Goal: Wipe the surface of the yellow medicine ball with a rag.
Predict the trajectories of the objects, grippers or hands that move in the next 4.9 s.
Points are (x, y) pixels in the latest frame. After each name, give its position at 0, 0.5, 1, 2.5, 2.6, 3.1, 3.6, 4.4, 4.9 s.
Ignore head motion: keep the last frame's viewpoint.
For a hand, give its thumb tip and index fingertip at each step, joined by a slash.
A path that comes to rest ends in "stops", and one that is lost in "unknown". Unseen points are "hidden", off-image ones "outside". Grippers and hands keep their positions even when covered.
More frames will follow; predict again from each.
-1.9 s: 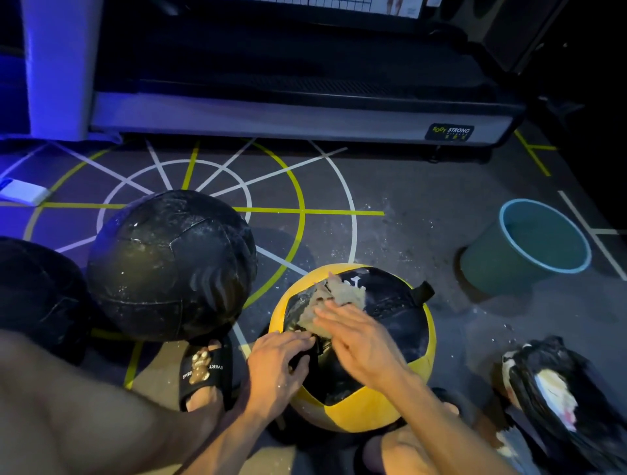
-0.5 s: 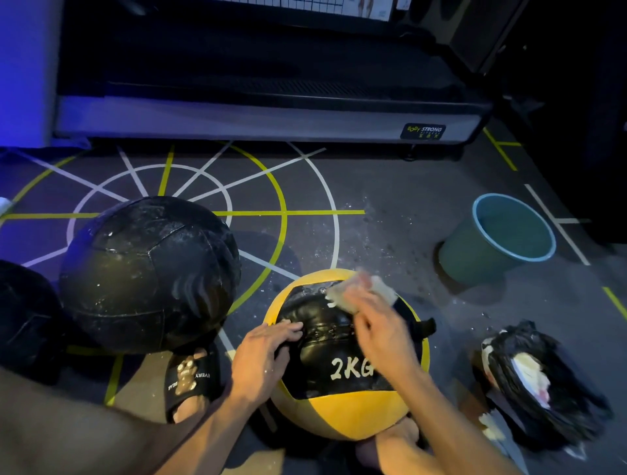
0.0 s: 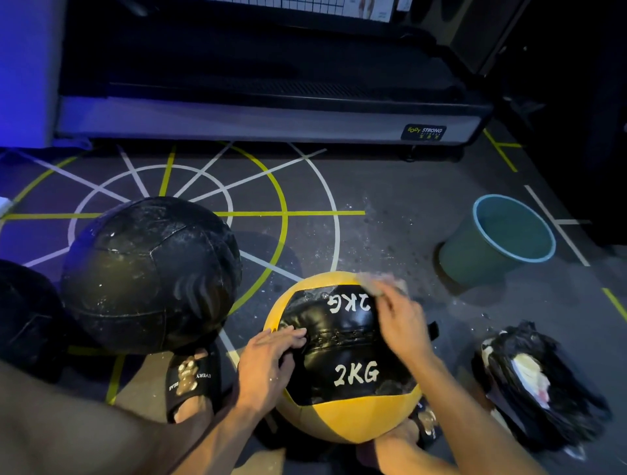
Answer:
yellow and black 2 kg medicine ball: (347, 356) (348, 358) (350, 358) (347, 356) (346, 357) (345, 353) (353, 340) stops
grey and pink rag: (382, 285) (369, 282) (379, 284) (335, 273) (314, 292) (362, 285) (449, 317) (389, 333) (358, 338)
left hand: (287, 361)/(305, 343) (294, 365)/(314, 344) (299, 362)/(320, 343) (302, 342)/(313, 335) (295, 349)/(312, 339) (304, 341)/(308, 321) (325, 326)/(320, 291) (329, 316)/(324, 292) (319, 321)/(320, 293)
right hand: (383, 298)/(373, 281) (362, 295)/(353, 279) (373, 290)/(366, 275) (326, 284)/(313, 278) (313, 313)/(298, 310) (381, 291)/(363, 281) (451, 328)/(444, 318) (371, 340)/(375, 316) (341, 361)/(337, 334)

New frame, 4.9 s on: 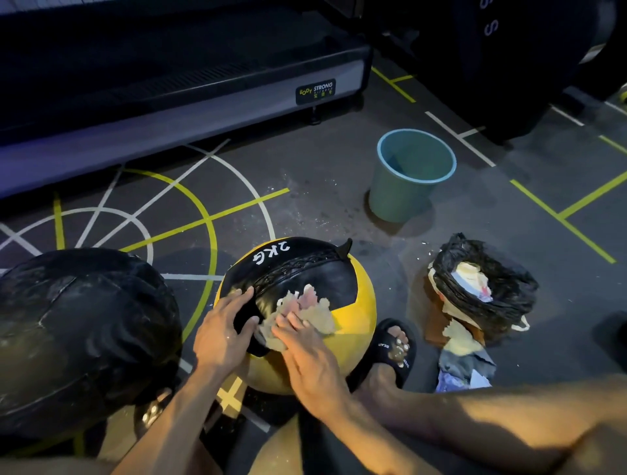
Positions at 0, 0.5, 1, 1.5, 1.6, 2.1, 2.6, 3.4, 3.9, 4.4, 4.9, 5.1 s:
yellow and black 2 kg medicine ball: (295, 314) (297, 315) (297, 318) (299, 320) (297, 323) (293, 324) (292, 323) (287, 334) (287, 334) (287, 334) (292, 321) (302, 313)
grey and pink rag: (296, 315) (291, 292) (312, 272) (331, 264) (302, 292) (319, 241) (273, 277) (290, 344) (263, 396) (265, 404) (354, 315) (367, 289)
left hand: (257, 314)/(250, 287) (259, 317)/(253, 290) (263, 317)/(256, 297) (264, 326)/(258, 300) (261, 332)/(256, 306) (262, 335)/(249, 302) (259, 337)/(245, 310) (214, 311)/(237, 306) (252, 378)/(259, 375) (246, 400)/(258, 399) (251, 320)/(254, 271) (268, 307)/(274, 264)
right hand: (286, 344)/(274, 320) (281, 318)/(267, 296) (311, 289)/(300, 269) (333, 273)/(327, 265) (296, 306)/(289, 298) (326, 250)/(317, 251) (265, 293)/(260, 290) (303, 312)/(284, 309) (263, 409)/(257, 378) (267, 387)/(271, 373) (354, 316)/(350, 294) (365, 295)/(374, 270)

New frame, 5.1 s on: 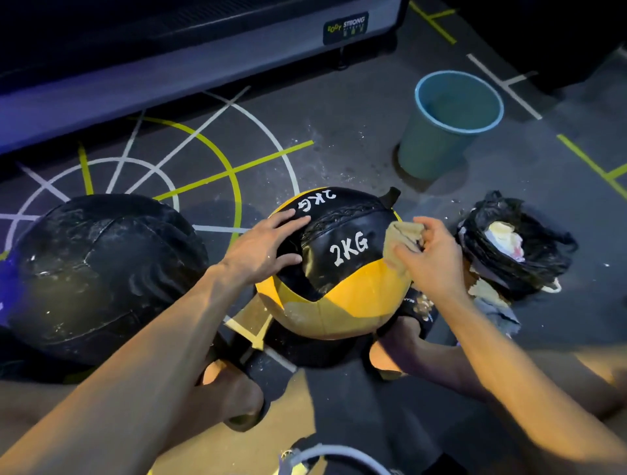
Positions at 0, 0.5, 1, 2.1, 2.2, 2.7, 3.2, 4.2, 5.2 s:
yellow and black 2 kg medicine ball: (334, 262) (339, 253) (336, 256) (306, 266) (293, 280) (307, 291) (301, 293) (301, 298) (308, 296)
grey and pink rag: (403, 241) (323, 267) (363, 230) (352, 212) (354, 216) (349, 229) (340, 258) (333, 288) (343, 288)
left hand: (300, 255)/(306, 213) (303, 245)/(301, 206) (302, 250)/(301, 210) (314, 212)/(298, 218) (315, 223)/(296, 229) (321, 253)/(303, 255) (313, 259)/(302, 260) (324, 262)/(308, 261) (336, 255)/(320, 260)
right hand: (401, 246)/(411, 221) (335, 278)/(323, 266) (370, 237)/(362, 228) (359, 220)/(348, 208) (360, 220)/(351, 208) (354, 228)/(345, 218) (354, 259)/(339, 254) (339, 297)/(330, 288) (349, 294)/(341, 292)

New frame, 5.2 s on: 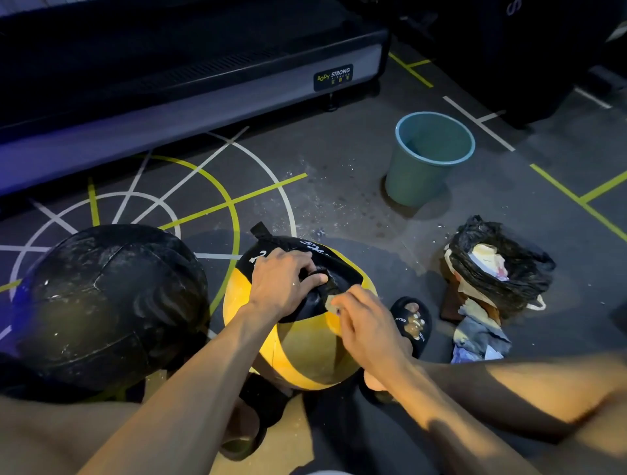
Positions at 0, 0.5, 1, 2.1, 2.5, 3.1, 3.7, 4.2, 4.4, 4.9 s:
yellow and black 2 kg medicine ball: (301, 312) (300, 308) (306, 307) (325, 279) (329, 276) (316, 268) (317, 241) (314, 234) (316, 231) (319, 229)
grey and pink rag: (333, 304) (361, 277) (346, 282) (374, 243) (383, 232) (384, 245) (366, 264) (377, 197) (348, 199) (285, 197)
left hand: (327, 273)/(312, 279) (321, 261)/(306, 270) (328, 256)/(311, 266) (247, 218)/(229, 223) (265, 231)/(262, 243) (251, 212)/(246, 229) (266, 253)/(268, 265) (268, 244)/(267, 248) (283, 241)/(276, 235) (291, 245)/(292, 240)
right hand: (339, 309)/(331, 308) (369, 282)/(360, 274) (350, 289)/(341, 283) (377, 252)/(374, 248) (380, 222)/(384, 221) (384, 217)/(386, 226) (370, 242)/(366, 238) (370, 195)/(381, 186) (346, 204)/(343, 198) (285, 210)/(273, 209)

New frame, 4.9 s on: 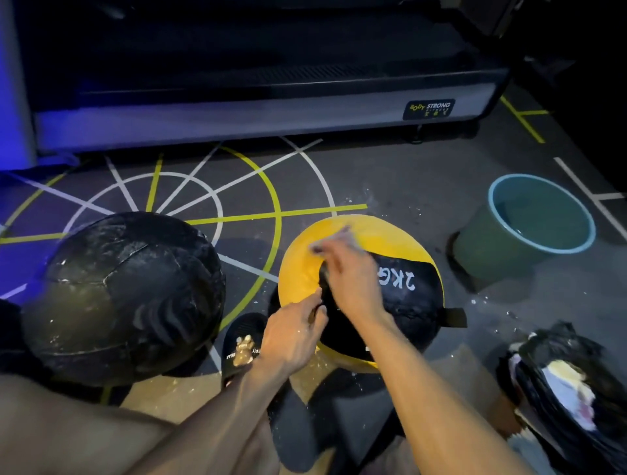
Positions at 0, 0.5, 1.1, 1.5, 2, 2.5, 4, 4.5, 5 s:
yellow and black 2 kg medicine ball: (362, 293) (354, 295) (358, 278) (361, 267) (350, 274) (354, 269) (352, 254) (358, 236) (362, 234)
grey and pink rag: (333, 243) (321, 265) (378, 239) (379, 231) (398, 252) (359, 220) (362, 237) (378, 228) (372, 247)
left hand: (322, 303)/(326, 294) (304, 308)/(306, 314) (305, 244)/(301, 241) (346, 290)/(353, 240) (332, 312)/(335, 259) (353, 304)/(351, 259) (347, 269)/(346, 230) (361, 224)/(352, 198) (369, 215)/(358, 192)
right hand: (328, 257)/(315, 252) (322, 293)/(309, 285) (379, 260)/(370, 233) (387, 252)/(376, 231) (405, 273)/(396, 251) (366, 240)/(350, 229) (375, 256)/(362, 239) (386, 248)/(378, 229) (375, 260)/(371, 247)

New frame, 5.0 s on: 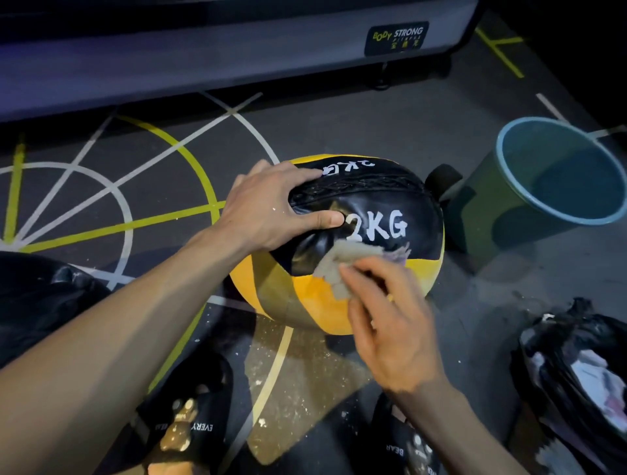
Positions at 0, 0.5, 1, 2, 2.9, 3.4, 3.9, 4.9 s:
yellow and black 2 kg medicine ball: (335, 244) (328, 245) (321, 245) (314, 247) (305, 247) (298, 251) (281, 229) (254, 233)
grey and pink rag: (355, 264) (372, 291) (353, 292) (349, 265) (404, 242) (394, 238) (331, 291) (325, 240)
left hand: (345, 214)/(320, 170) (321, 225)/(307, 178) (341, 237)/(347, 172) (337, 245)/(343, 191) (295, 246)/(300, 189) (281, 255)/(291, 197) (315, 260)/(311, 187) (254, 275)/(253, 208)
right hand: (362, 286)/(353, 264) (369, 307)/(367, 285) (351, 315)/(347, 285) (358, 286)/(349, 250) (405, 260)/(399, 235) (394, 257)/(388, 234) (333, 312)/(331, 277) (334, 263)/(325, 234)

